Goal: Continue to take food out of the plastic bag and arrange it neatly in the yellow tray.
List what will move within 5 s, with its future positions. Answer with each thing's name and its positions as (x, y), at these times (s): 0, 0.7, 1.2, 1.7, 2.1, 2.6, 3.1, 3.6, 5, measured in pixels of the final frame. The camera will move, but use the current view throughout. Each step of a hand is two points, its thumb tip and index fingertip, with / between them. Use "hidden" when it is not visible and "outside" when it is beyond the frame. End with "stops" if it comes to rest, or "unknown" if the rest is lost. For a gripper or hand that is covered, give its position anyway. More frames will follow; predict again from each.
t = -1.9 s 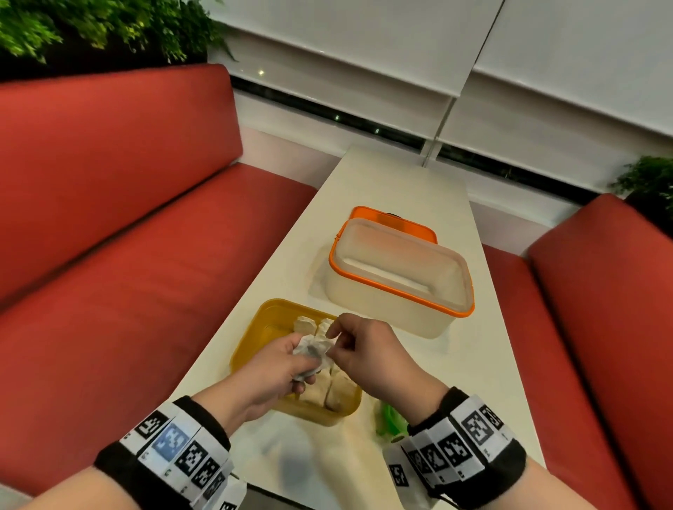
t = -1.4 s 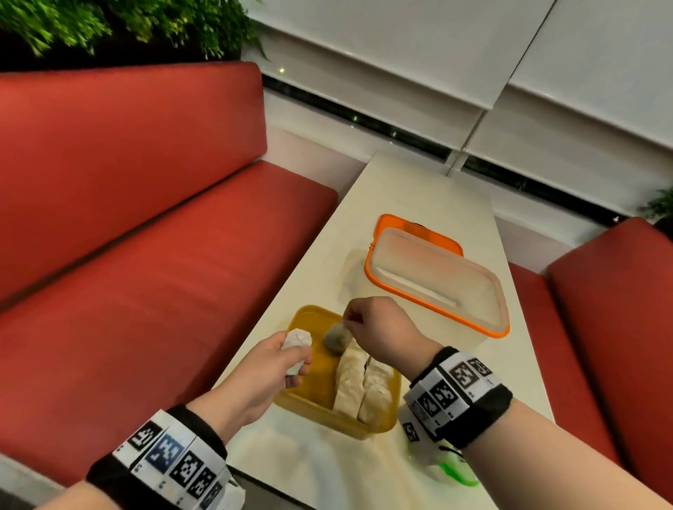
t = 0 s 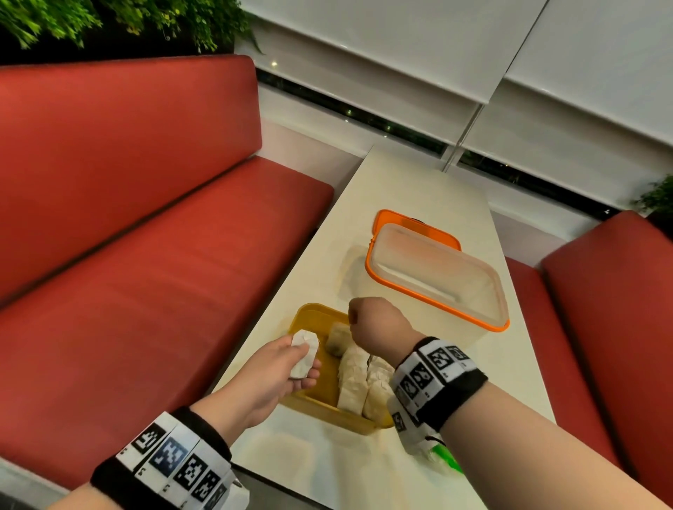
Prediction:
green and clear plastic bag: (445, 458) (445, 458) (445, 458) (445, 458) (445, 458) (445, 458) (459, 433) (465, 434) (448, 429)
small white food pouch: (304, 353) (331, 340) (336, 344) stops
left hand: (307, 343)/(318, 345) (332, 341)/(338, 333) (318, 353)/(323, 347) (322, 359)/(326, 355) (324, 367)/(330, 366) (393, 395)/(400, 392) (460, 436)/(463, 422) (464, 442)/(464, 426) (467, 456)/(456, 430)
right hand: (364, 324)/(354, 324) (339, 326)/(337, 325) (350, 331)/(342, 335) (348, 336)/(343, 333) (358, 329)/(359, 326) (493, 438)/(493, 428) (453, 406)/(470, 426) (479, 406)/(474, 390) (451, 396)/(455, 411)

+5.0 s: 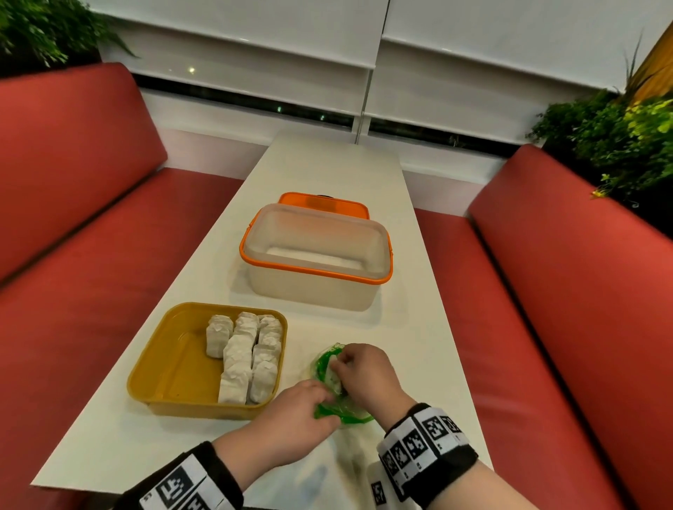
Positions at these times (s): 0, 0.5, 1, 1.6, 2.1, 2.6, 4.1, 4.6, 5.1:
green and clear plastic bag: (338, 389) (351, 392) (337, 402) stops
small white food pouch: hidden hidden (359, 377) (303, 365) (245, 348) (194, 334) hidden hidden hidden
small white food pouch: hidden (356, 368) (339, 344) (286, 358) (241, 360) (171, 334) (192, 345) (214, 354) (212, 353)
left hand: (342, 410)/(340, 388) (342, 377)/(340, 358) (340, 336)/(346, 344) (288, 344)/(301, 343) (251, 366)/(255, 336) (166, 329)/(177, 325) (176, 343)/(187, 342) (175, 355)/(180, 342) (170, 355)/(174, 347)
right hand: (332, 357)/(338, 370) (363, 350)/(368, 361) (353, 349)/(363, 368) (303, 376)/(303, 356) (257, 346)/(259, 343) (196, 313)/(198, 319) (183, 322)/(181, 318) (216, 336)/(213, 339) (218, 331)/(214, 329)

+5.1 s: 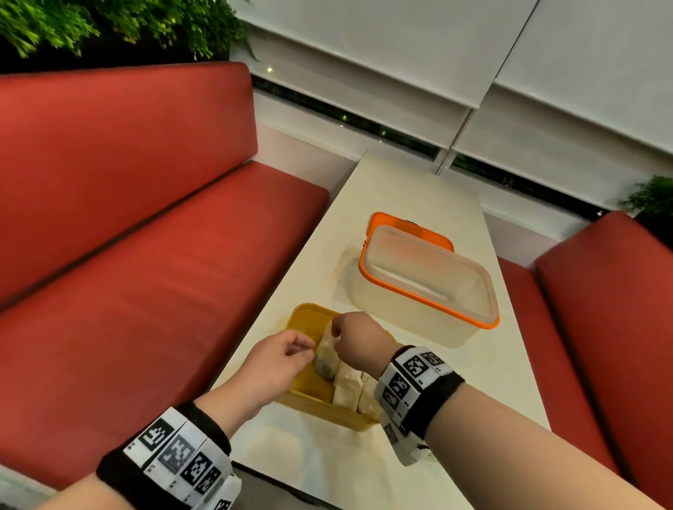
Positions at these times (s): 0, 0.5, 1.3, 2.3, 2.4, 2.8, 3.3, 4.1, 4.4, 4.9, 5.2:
green and clear plastic bag: (451, 440) (451, 440) (457, 427) (454, 428) (453, 428) (448, 434) (442, 444) stops
small white food pouch: hidden hidden hidden hidden hidden hidden hidden (449, 393) (470, 383) hidden hidden
left hand: (311, 352)/(317, 346) (317, 357)/(322, 351) (452, 430)/(453, 399) (454, 462)/(445, 381) (450, 461)/(443, 380) (439, 458)/(429, 386) (439, 462)/(423, 394) (443, 453)/(430, 388) stops
right hand: (345, 339)/(336, 336) (488, 416)/(488, 416) (468, 442)/(467, 418) (466, 407)/(447, 404) (463, 403)/(447, 401) (468, 419)/(465, 407) (462, 453)/(459, 427) (442, 394)/(449, 399) (471, 381)/(473, 392) (461, 414)/(446, 398) (466, 407)/(459, 404)

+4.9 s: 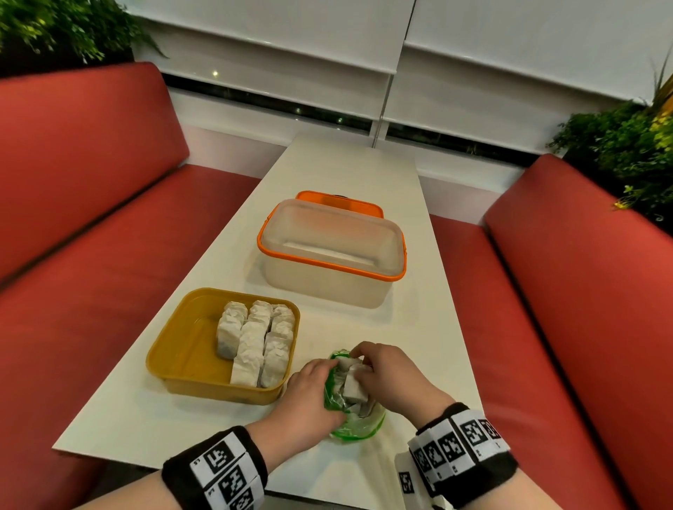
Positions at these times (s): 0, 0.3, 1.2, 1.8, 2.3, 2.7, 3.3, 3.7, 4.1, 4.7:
small white food pouch: (354, 385) (359, 378) (391, 378) (385, 390) (378, 382) (378, 380) (364, 384) (298, 367) (214, 338) (216, 350)
small white food pouch: hidden hidden (340, 352) (360, 363) (359, 375) (358, 385) (356, 400) (288, 378) (176, 334) (180, 340)
left hand: (345, 411)/(336, 353) (345, 411)/(334, 349) (347, 366)/(344, 354) (363, 369)/(361, 317) (373, 386)/(383, 382) (357, 364)/(375, 383) (374, 388)/(380, 385) (303, 361)/(301, 359) (172, 339)/(186, 331) (169, 342)/(185, 334)
right hand: (361, 366)/(350, 354) (363, 358)/(356, 357) (387, 360)/(379, 356) (377, 376)/(367, 361) (374, 367)/(372, 364) (370, 359)/(372, 353) (363, 364)/(364, 366) (311, 356)/(310, 359) (233, 321)/(227, 325) (230, 332)/(225, 334)

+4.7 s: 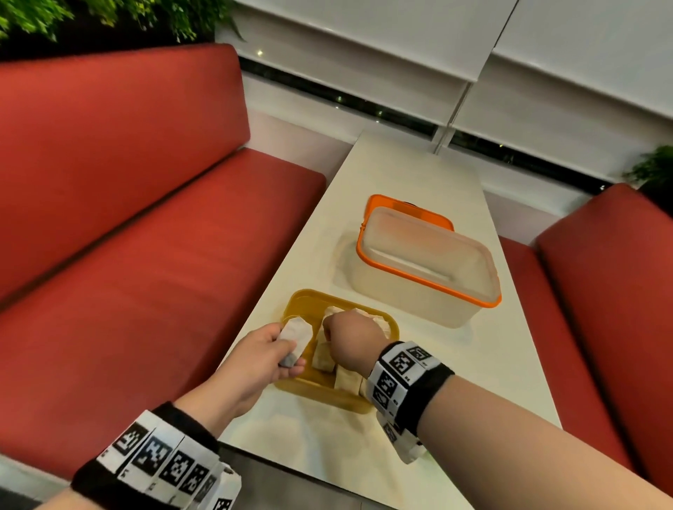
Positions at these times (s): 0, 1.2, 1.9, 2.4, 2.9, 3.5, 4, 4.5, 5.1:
green and clear plastic bag: hidden hidden hidden (448, 418) (454, 423) (462, 412) (463, 409) (467, 413) (478, 416)
small white food pouch: (294, 341) (324, 357) stops
left hand: (290, 343)/(303, 336) (297, 328)/(306, 324) (285, 329)/(293, 325) (352, 343)/(359, 338) (463, 417)/(473, 401) (460, 442)/(443, 364) (464, 432)/(438, 365) (458, 442)/(438, 371) (463, 436)/(444, 372)
right hand: (340, 339)/(331, 339) (331, 350)/(328, 343) (346, 326)/(342, 324) (464, 408)/(466, 403) (445, 426)/(466, 389) (469, 444)/(454, 415) (471, 427)/(463, 398) (462, 429)/(469, 406) (474, 392)/(478, 385)

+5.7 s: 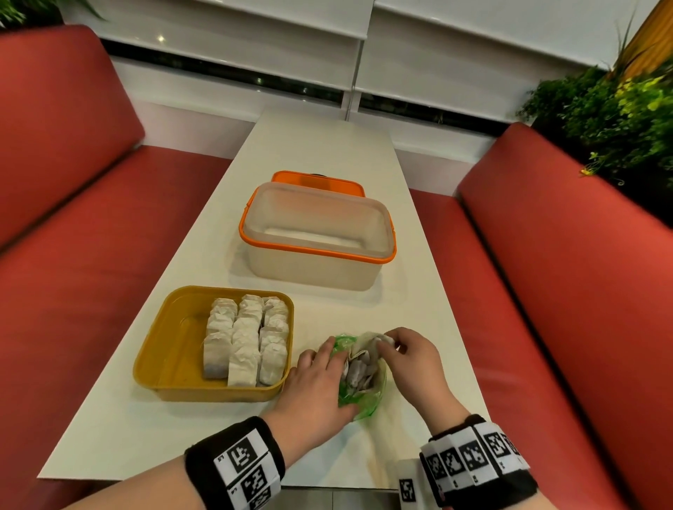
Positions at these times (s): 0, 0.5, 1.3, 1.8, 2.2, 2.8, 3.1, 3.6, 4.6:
green and clear plastic bag: (361, 376) (332, 392) stops
small white food pouch: (380, 340) (376, 328) (334, 358) (294, 370) (267, 363) (222, 346) (212, 352) hidden hidden
small white food pouch: hidden hidden hidden hidden hidden (209, 322) (178, 332) (181, 336) (207, 376)
left hand: (361, 401)/(347, 341) (379, 330)/(386, 340) (339, 385)/(357, 365) (307, 339)/(318, 347) (275, 339)/(283, 340) (201, 314)/(209, 333) (167, 322)/(175, 323) (173, 332)/(172, 330) (178, 337)/(175, 336)
right hand: (380, 341)/(380, 349) (385, 335)/(382, 332) (332, 358)/(329, 348) (300, 360)/(300, 352) (279, 356)/(283, 359) (238, 326)/(230, 324) (224, 330)/(214, 334) (222, 351)/(217, 352) (208, 369)/(208, 373)

